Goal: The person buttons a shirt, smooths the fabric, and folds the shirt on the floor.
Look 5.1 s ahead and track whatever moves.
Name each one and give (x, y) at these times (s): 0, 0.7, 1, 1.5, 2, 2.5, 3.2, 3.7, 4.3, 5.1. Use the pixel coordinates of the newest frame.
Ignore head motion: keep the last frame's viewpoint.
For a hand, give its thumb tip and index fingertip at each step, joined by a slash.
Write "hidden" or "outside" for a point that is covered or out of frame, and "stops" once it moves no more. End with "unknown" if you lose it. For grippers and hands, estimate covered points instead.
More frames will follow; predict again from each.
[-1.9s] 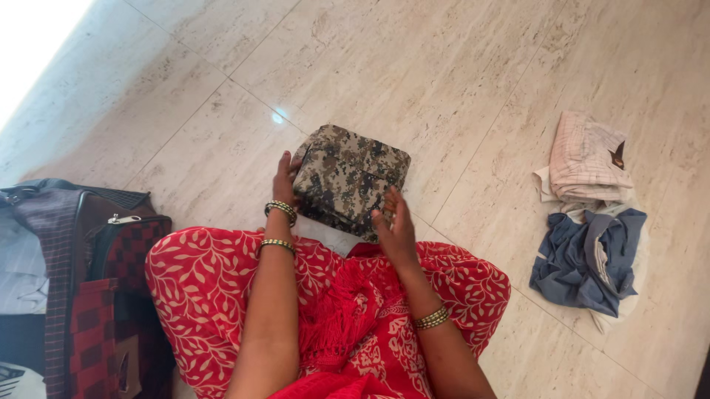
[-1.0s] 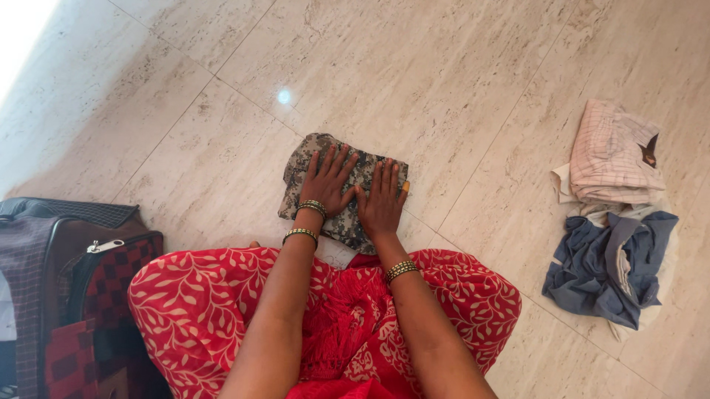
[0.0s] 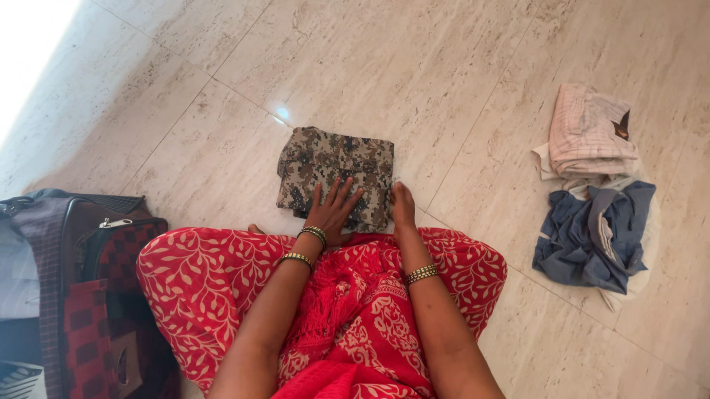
camouflage shirt: (337, 178) (338, 180) (321, 179) (327, 179) (362, 188) (355, 183) (371, 179) (363, 175) (362, 183) (361, 191)
left hand: (353, 238)/(359, 190) (310, 191)/(303, 172) (313, 210)/(318, 209) (315, 185)/(305, 177) (325, 206)/(314, 216) (333, 173)/(314, 162) (358, 180)/(334, 160) (362, 181)/(349, 151) (355, 184)/(352, 158) (335, 198)/(302, 180)
right hand: (401, 180)/(404, 176) (413, 207)/(403, 199) (400, 209)/(396, 203) (378, 211)/(385, 211) (408, 185)/(417, 175) (392, 187)/(401, 182) (401, 178)/(414, 172) (361, 176)/(384, 152) (355, 182)/(378, 158) (386, 196)/(412, 187)

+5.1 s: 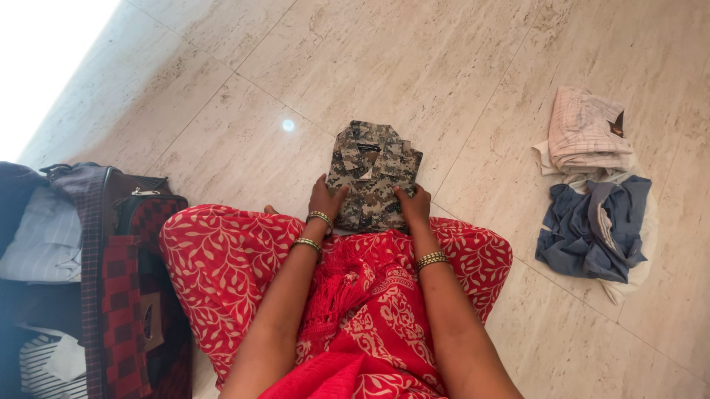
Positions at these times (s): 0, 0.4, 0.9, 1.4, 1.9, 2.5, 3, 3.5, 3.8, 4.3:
camouflage shirt: (373, 180) (364, 187) (355, 184) (190, 143) outside (50, 384) outside (39, 342) stops
left hand: (348, 188)/(318, 170) (353, 199)/(342, 205) (351, 193)/(349, 186) (233, 195)/(216, 179) (28, 383)/(13, 371) (157, 372)/(172, 374) (148, 316)/(68, 292) (58, 254)/(27, 252) (236, 187)/(214, 153) (339, 235)/(335, 216)
right hand: (396, 188)/(422, 182) (380, 197)/(385, 196) (375, 200)/(379, 188) (277, 161)/(268, 128) (35, 323)/(32, 296) (126, 328)/(105, 290) (16, 298)/outside (354, 191)/(356, 172) (489, 209)/(501, 200) (561, 250)/(581, 239)

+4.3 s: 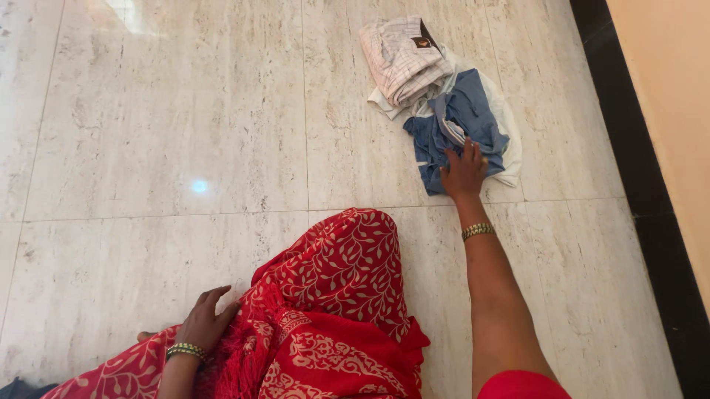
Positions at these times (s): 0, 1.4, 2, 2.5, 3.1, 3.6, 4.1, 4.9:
blue button-up shirt: (457, 133) hidden hidden outside outside (160, 215) (162, 216) (124, 228)
left hand: (238, 306)/(227, 288) (175, 251)/(125, 201) outside outside (154, 236)/(84, 196) (259, 293)/(242, 267) (260, 287)/(251, 270) (239, 273)/(228, 264)
right hand: (443, 169)/(449, 150) outside (205, 233)/(182, 213) unknown

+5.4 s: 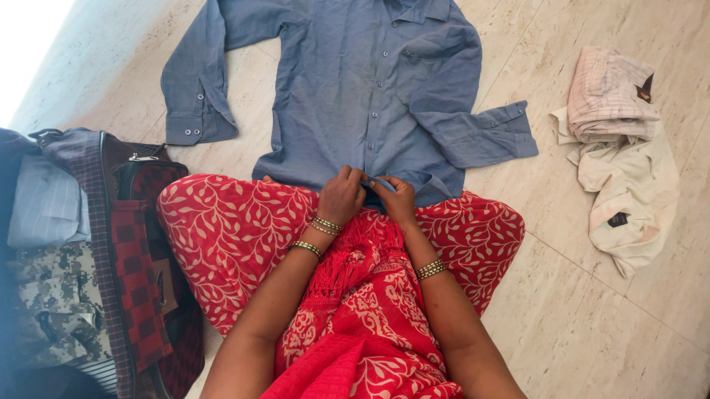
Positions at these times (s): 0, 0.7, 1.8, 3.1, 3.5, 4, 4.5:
right hand: (372, 183)/(371, 181) (368, 193)/(367, 191) (364, 189)/(367, 186) (372, 192)/(370, 189) (369, 191)/(367, 188) (370, 191)/(367, 188) (402, 176)/(406, 172)

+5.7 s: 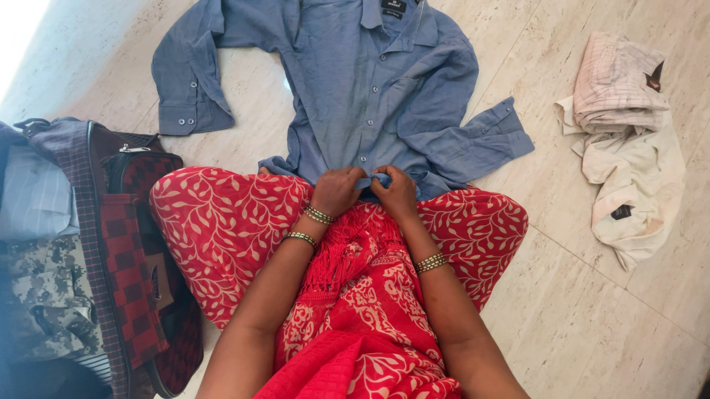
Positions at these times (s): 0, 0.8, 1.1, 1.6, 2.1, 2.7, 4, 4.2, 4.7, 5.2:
blue button-up shirt: (369, 111) (370, 116) (370, 115) (369, 119) (365, 131) (361, 138) (361, 140) (363, 138) (354, 145) (355, 143)
left hand: (361, 184)/(362, 177) (350, 171)/(358, 167) (333, 162)/(335, 155) (360, 177)/(358, 160) (347, 177)/(351, 174) (359, 189)/(360, 181) (350, 176)/(352, 165) (342, 181)/(340, 172) (344, 184)/(344, 183) (354, 185)/(350, 175)
right hand: (373, 178)/(376, 173) (388, 167)/(390, 163) (411, 167)/(420, 147) (378, 174)/(381, 163) (368, 188)/(371, 185) (372, 187)/(372, 184) (400, 173)/(408, 173) (430, 166)/(451, 156) (352, 189)/(357, 180) (366, 181)/(370, 175)

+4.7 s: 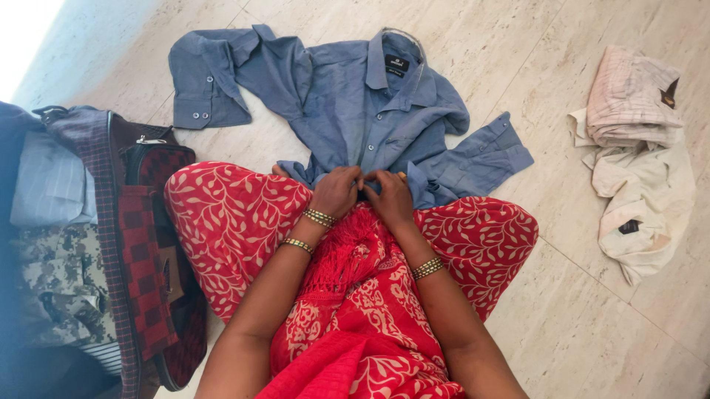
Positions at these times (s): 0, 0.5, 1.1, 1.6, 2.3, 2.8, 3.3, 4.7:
left hand: (356, 183)/(356, 182) (365, 185)/(362, 174) (366, 180)/(364, 180) (368, 181)/(366, 180) (364, 176)/(365, 174) (367, 186)/(363, 175) (364, 185)/(362, 176) (355, 176)/(359, 165)
right hand: (363, 189)/(368, 179) (376, 182)/(380, 175) (376, 181)/(379, 175) (377, 182)/(379, 177) (374, 184)/(373, 181) (376, 186)/(376, 182) (372, 184)/(372, 185) (366, 183)/(371, 166)

